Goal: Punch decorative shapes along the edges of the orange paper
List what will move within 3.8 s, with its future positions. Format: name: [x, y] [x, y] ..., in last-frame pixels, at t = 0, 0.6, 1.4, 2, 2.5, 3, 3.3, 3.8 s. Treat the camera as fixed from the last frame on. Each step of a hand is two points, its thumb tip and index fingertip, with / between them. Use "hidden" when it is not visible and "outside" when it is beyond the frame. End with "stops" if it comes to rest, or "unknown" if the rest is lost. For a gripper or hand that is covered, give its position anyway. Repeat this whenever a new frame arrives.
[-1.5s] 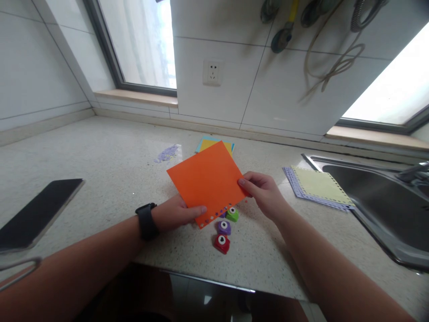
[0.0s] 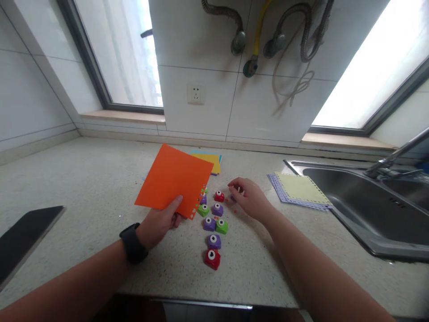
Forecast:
orange paper sheet: [174, 181] [168, 179] [158, 177] [150, 175] [150, 174] [154, 175] [156, 174] [158, 175]
red craft punch: [212, 259] [212, 259] [212, 259] [212, 259] [212, 259] [212, 258] [199, 236] [193, 233]
purple craft punch: [213, 241] [213, 241] [213, 241] [213, 241] [213, 241] [213, 241] [209, 241] [205, 244]
left hand: [183, 196]/[180, 214] [180, 191]/[174, 221] unknown
right hand: [231, 189]/[229, 189] [215, 193]/[210, 187] [207, 202]/[202, 203] [199, 214]/[193, 204] [248, 173]/[246, 159] [215, 275]/[203, 227] [190, 252]/[197, 227] [237, 193]/[235, 182]

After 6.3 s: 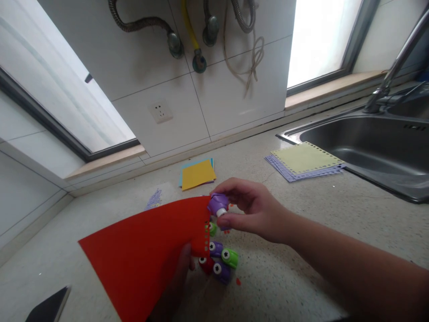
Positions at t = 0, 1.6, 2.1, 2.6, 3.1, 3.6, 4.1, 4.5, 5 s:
orange paper sheet: [147, 252] [169, 227] stops
purple craft punch: [219, 206] [210, 214] [210, 216] [210, 216] [210, 217] [210, 217] [211, 217] [213, 219] [214, 213]
left hand: [194, 241]/[187, 278] [184, 241]/[181, 252] [186, 242]/[181, 242] [188, 242]/[181, 237] [187, 240]/[184, 235] [189, 242]/[184, 236] [189, 242]/[183, 239] [191, 244]/[186, 243] [190, 243]/[181, 255]
right hand: [216, 226]/[215, 198] [208, 217]/[209, 217] [207, 218]/[211, 220] [207, 218]/[212, 219] [207, 219]/[212, 219] [206, 219]/[214, 220] [207, 220]/[214, 219] [206, 222]/[215, 217] [212, 214]/[217, 211]

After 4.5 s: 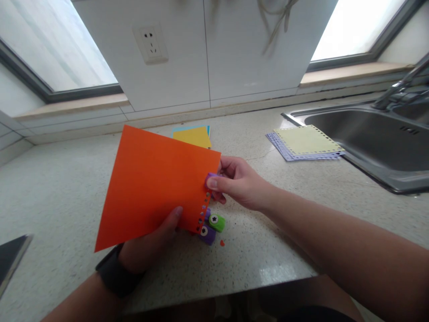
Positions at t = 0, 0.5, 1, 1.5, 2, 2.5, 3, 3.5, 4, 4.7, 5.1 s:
orange paper sheet: [157, 184] [155, 184] [161, 181] [172, 174] [180, 183] [182, 178] [182, 179] [184, 179] [186, 180] [185, 179] [179, 175]
purple craft punch: [212, 182] [214, 176] [224, 159] [230, 168] [228, 172] [230, 173] [235, 175] hidden hidden hidden [229, 195]
left hand: [180, 206]/[173, 204] [178, 205]/[167, 215] [176, 202]/[169, 198] [179, 198]/[177, 185] [172, 192]/[180, 184] [174, 191]/[183, 183] [173, 193]/[182, 182] [173, 193]/[183, 183] [174, 194]/[184, 183] [175, 194]/[184, 185] [168, 189]/[175, 179]
right hand: [204, 184]/[212, 181] [212, 176]/[216, 175] [219, 153]/[224, 161] [219, 172]/[228, 178] [221, 178]/[223, 180] [224, 179]/[222, 181] [229, 182]/[238, 185] [226, 183]/[228, 182] [227, 184]/[227, 183] [225, 191]/[231, 195] [223, 185]/[223, 191]

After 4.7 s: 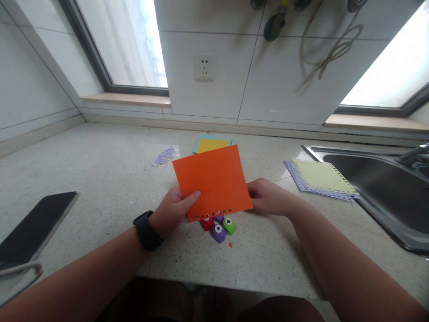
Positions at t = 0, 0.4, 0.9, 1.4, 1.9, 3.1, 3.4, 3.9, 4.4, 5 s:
orange paper sheet: [213, 182] [207, 177] [205, 174] [206, 175] [186, 160] [191, 163] [192, 167] [191, 186] stops
green craft punch: hidden hidden hidden hidden [217, 197] [255, 166] [269, 159] [273, 177] [267, 187] [263, 186]
left hand: [205, 191]/[209, 186] [198, 185]/[201, 179] [198, 184]/[201, 177] [199, 184]/[202, 177] [186, 175]/[184, 177] [198, 184]/[196, 189] [201, 188]/[197, 185] [202, 188]/[193, 182] stops
right hand: [241, 202]/[245, 206] [241, 195]/[239, 201] [244, 188]/[238, 188] [242, 185]/[238, 185] [238, 182]/[233, 180] [252, 170]/[257, 158] [264, 169]/[272, 154] [260, 194]/[290, 177] [256, 204]/[280, 186] [253, 202]/[271, 184]

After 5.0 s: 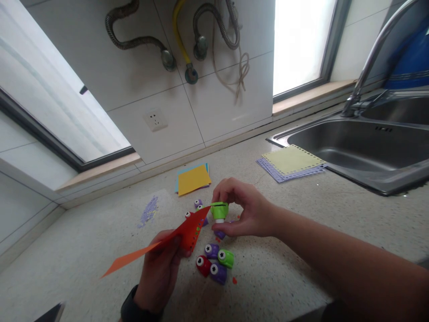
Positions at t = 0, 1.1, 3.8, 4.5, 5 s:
orange paper sheet: [169, 238] [165, 220] hidden [179, 218] [179, 219]
green craft punch: [220, 211] [214, 204] [211, 211] stops
right hand: [215, 232]/[224, 207] [208, 217]/[211, 200] [203, 211]/[208, 215] stops

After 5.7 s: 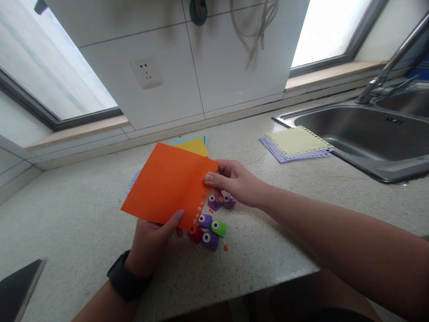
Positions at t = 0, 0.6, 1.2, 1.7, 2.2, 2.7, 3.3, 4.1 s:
orange paper sheet: [170, 186] [165, 183] [160, 179] [175, 187] [187, 190] [185, 190] [181, 189] [203, 203]
green craft punch: [210, 179] [210, 176] [219, 174] hidden hidden hidden hidden hidden
left hand: [184, 211]/[179, 218] [181, 209]/[176, 223] [175, 201]/[177, 218] [170, 200]/[168, 187] [179, 203]/[183, 196] [179, 206]/[185, 199] [179, 207]/[188, 206] [186, 213]/[178, 191]
right hand: [202, 178]/[207, 183] [203, 172]/[209, 178] [212, 168]/[221, 179] [219, 188]/[229, 193] [214, 171]/[225, 187] [211, 176]/[221, 186] [212, 174]/[213, 181] [219, 175]/[211, 171]

